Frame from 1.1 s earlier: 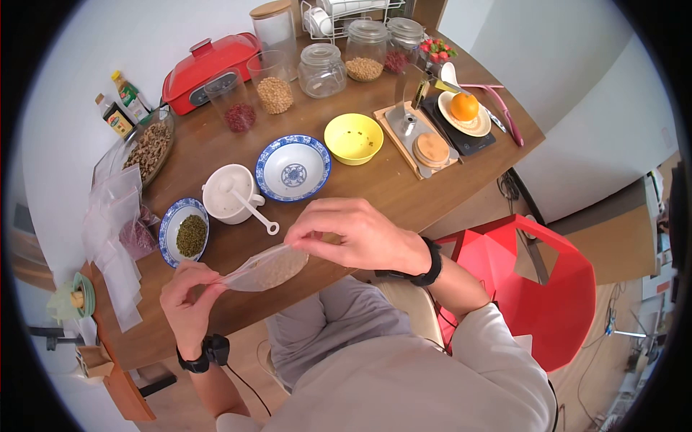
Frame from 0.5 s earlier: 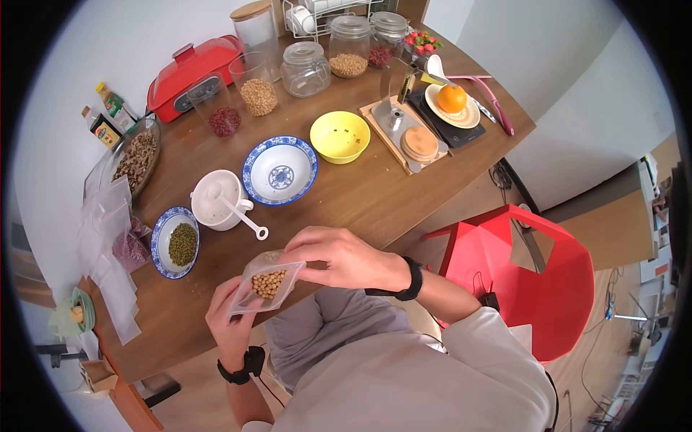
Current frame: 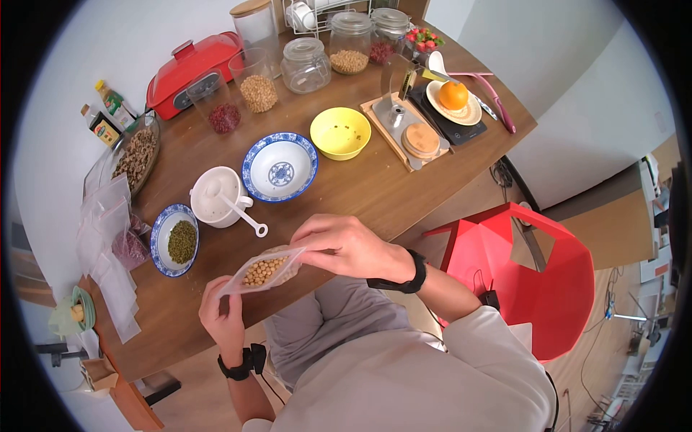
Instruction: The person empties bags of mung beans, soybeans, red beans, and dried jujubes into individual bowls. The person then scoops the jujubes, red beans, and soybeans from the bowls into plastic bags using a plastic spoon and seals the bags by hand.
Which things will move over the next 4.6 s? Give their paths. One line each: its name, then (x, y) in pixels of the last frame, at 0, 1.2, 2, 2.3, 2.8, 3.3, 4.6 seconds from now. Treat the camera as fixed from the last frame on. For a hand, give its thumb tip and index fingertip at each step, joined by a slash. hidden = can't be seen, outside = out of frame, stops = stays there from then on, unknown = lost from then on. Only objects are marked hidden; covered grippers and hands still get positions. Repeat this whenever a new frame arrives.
clear zip bag of soybeans: (263, 271) (261, 278) (265, 273) (270, 279) (273, 282) (283, 284) (278, 275)
left hand: (237, 290)/(234, 281) (246, 290)/(240, 281) (236, 288)/(234, 281) (237, 289)/(234, 281) (239, 289)/(239, 280) (246, 290)/(244, 281) (259, 283)/(266, 279)
right hand: (300, 260)/(294, 250) (300, 262)/(294, 252) (308, 253)/(306, 248) (311, 259)/(303, 251) (305, 265)/(290, 261) (311, 257)/(298, 250) (296, 261)/(292, 265)

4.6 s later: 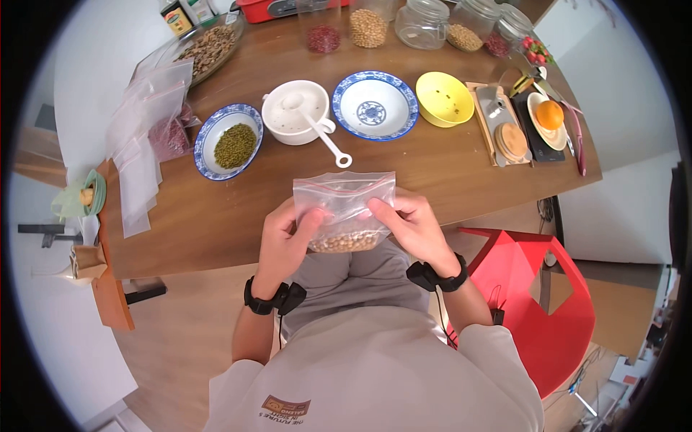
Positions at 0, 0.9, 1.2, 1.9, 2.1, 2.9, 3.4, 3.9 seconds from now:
clear zip bag of soybeans: (345, 214) (340, 225) (339, 240) (340, 235) (341, 233) (346, 229) stops
left hand: (320, 216)/(327, 214) (313, 242)/(320, 233) (319, 268)/(323, 259) (312, 249)/(320, 246) (318, 247)/(323, 239) (336, 251)/(337, 242) (345, 250)/(344, 244) (337, 258)/(339, 248)
right hand: (371, 206)/(364, 209) (371, 233)/(367, 227) (368, 263)/(361, 251) (372, 242)/(374, 243) (373, 234)/(375, 237) (366, 243)/(370, 237) (358, 250)/(360, 242) (367, 250)/(365, 242)

